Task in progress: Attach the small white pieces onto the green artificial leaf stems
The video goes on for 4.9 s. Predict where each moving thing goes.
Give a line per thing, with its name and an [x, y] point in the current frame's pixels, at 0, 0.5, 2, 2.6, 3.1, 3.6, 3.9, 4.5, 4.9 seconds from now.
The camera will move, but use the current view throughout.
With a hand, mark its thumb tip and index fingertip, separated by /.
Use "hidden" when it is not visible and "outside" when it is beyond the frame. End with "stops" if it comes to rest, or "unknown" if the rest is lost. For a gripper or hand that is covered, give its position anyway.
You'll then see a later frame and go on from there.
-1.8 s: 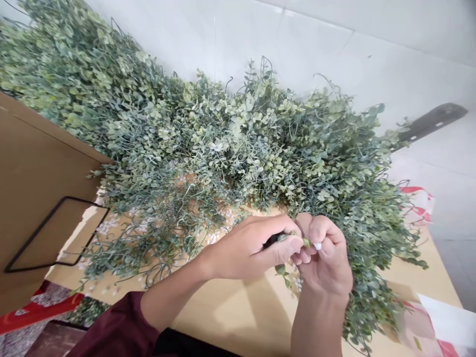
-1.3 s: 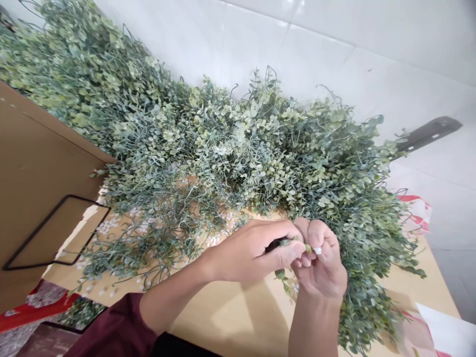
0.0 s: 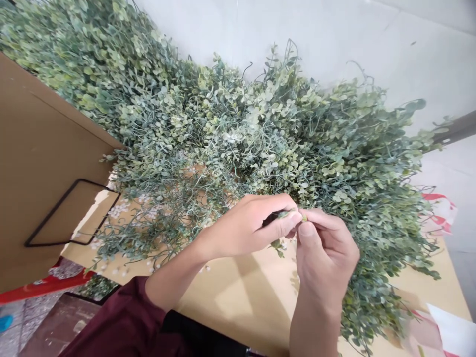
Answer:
green artificial leaf sprig: [285, 215] [230, 161] [281, 210] [290, 223] [290, 221] [291, 220] [292, 221] [309, 247] [308, 247]
small white piece: [278, 192] [234, 146] [291, 207] [302, 224] [303, 221] [303, 219] [304, 221] [322, 249] [322, 249]
small white piece: hidden hidden hidden [322, 236] [320, 233] [320, 232] [321, 234] [346, 261] [344, 262]
left hand: [301, 217]/[292, 227] [232, 149]/[238, 156] [301, 214]/[301, 217] [308, 229]/[310, 231] [310, 226]/[309, 229] [308, 224]/[307, 230] [315, 229]/[309, 233] [334, 255]/[335, 262] [334, 255]/[334, 261]
right hand: [302, 225]/[301, 213] [233, 242]/[235, 241] [322, 230]/[315, 223] [327, 234]/[320, 232] [325, 230]/[318, 231] [324, 228]/[315, 232] [324, 230]/[316, 232] [351, 256]/[336, 257] [347, 254]/[336, 260]

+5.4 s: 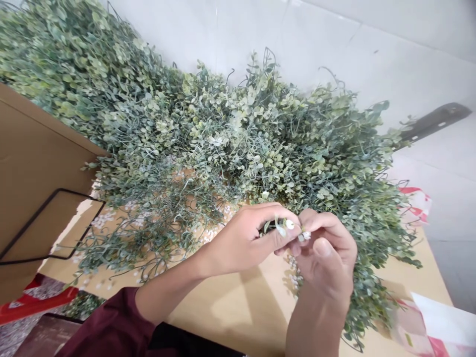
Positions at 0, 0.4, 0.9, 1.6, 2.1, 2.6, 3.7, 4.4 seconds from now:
green artificial leaf sprig: [280, 227] [277, 222] [266, 214] [191, 303] outside hidden hidden hidden
small white piece: [290, 224] [288, 220] [278, 211] [205, 290] hidden hidden hidden hidden
green artificial leaf sprig: hidden hidden hidden hidden hidden hidden outside [193, 294]
left hand: [307, 234]/[300, 242] [296, 227]/[298, 232] [284, 214]/[286, 220] [232, 300]/[231, 298] [30, 354]/[42, 343] [108, 293]/[112, 276] [180, 355]/[190, 344] [197, 300]/[208, 287]
right hand: [314, 240]/[306, 233] [301, 232]/[302, 228] [289, 230]/[289, 216] [265, 193]/[267, 175] [292, 198]/[286, 190] [291, 250]/[286, 231] outside/[193, 354] [227, 264]/[229, 265]

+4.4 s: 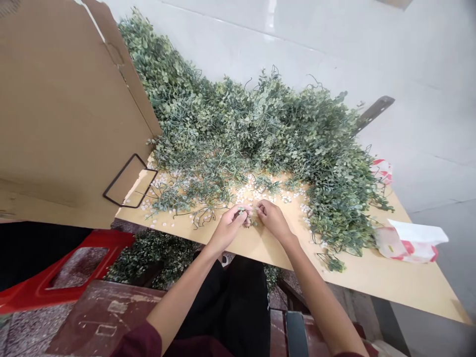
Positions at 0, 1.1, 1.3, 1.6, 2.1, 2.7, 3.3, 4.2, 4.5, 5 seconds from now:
green artificial leaf sprig: [242, 213] [259, 234] [258, 235] [257, 236] [258, 236] [257, 235] [256, 236] [253, 231] [256, 231] [259, 236]
left hand: [247, 213]/[251, 210] [258, 228]/[254, 240] [258, 230]/[255, 241] [258, 230]/[256, 241] [259, 232]/[256, 243] [257, 229]/[256, 240] [257, 227]/[256, 239] [262, 236]/[255, 235] [261, 235]/[264, 230] [258, 237]/[264, 237]
right hand: [257, 208]/[258, 211] [265, 228]/[264, 231] [265, 228]/[264, 233] [263, 228]/[262, 232] [264, 227]/[265, 235] [261, 227]/[262, 235] [264, 226]/[263, 228] [255, 207]/[253, 202] [257, 207]/[257, 209] [272, 219]/[271, 221]

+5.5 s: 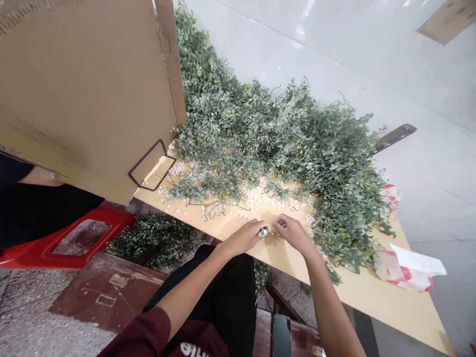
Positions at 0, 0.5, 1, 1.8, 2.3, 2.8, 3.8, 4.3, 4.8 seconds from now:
left hand: [262, 235]/[271, 234] [269, 231]/[272, 233] [269, 232]/[268, 235] [267, 230]/[267, 233] [267, 230]/[265, 234] [265, 228]/[263, 234] [264, 228]/[261, 233] [267, 237]/[268, 234] [264, 236]/[266, 235]
right hand: [274, 224]/[276, 227] [277, 231]/[276, 231] [274, 234]/[272, 234] [274, 233]/[272, 233] [271, 232]/[269, 232] [268, 231]/[266, 233] [266, 231]/[266, 233] [276, 209]/[279, 205] [280, 212]/[282, 213]

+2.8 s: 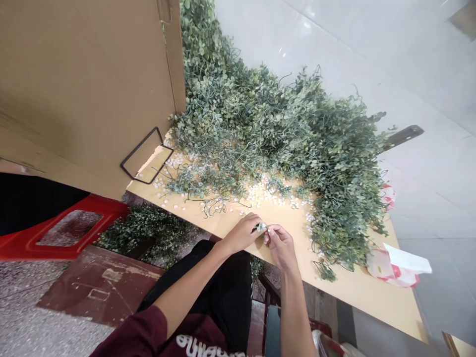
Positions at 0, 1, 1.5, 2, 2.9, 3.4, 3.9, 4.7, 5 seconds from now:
right hand: [270, 230]/[268, 231] [268, 230]/[267, 231] [278, 207]/[281, 203] [282, 210]/[284, 210] [283, 231]/[280, 227] [284, 233]/[282, 230] [280, 234]/[277, 231] stops

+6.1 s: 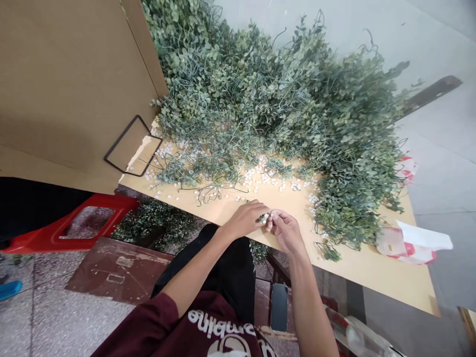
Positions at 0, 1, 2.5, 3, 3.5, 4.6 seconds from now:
bunch of green artificial leaves: hidden hidden [340, 175] [256, 287] [250, 259] [246, 242]
left hand: [266, 218]/[267, 220] [260, 213]/[260, 217] [184, 240]/[189, 229] [251, 280]/[269, 268] [242, 249]/[253, 243] [254, 252]/[252, 244]
right hand: [273, 214]/[271, 218] [269, 212]/[267, 214] [359, 165]/[354, 160] [253, 271]/[254, 279] [244, 255]/[237, 258] [246, 248]/[244, 261]

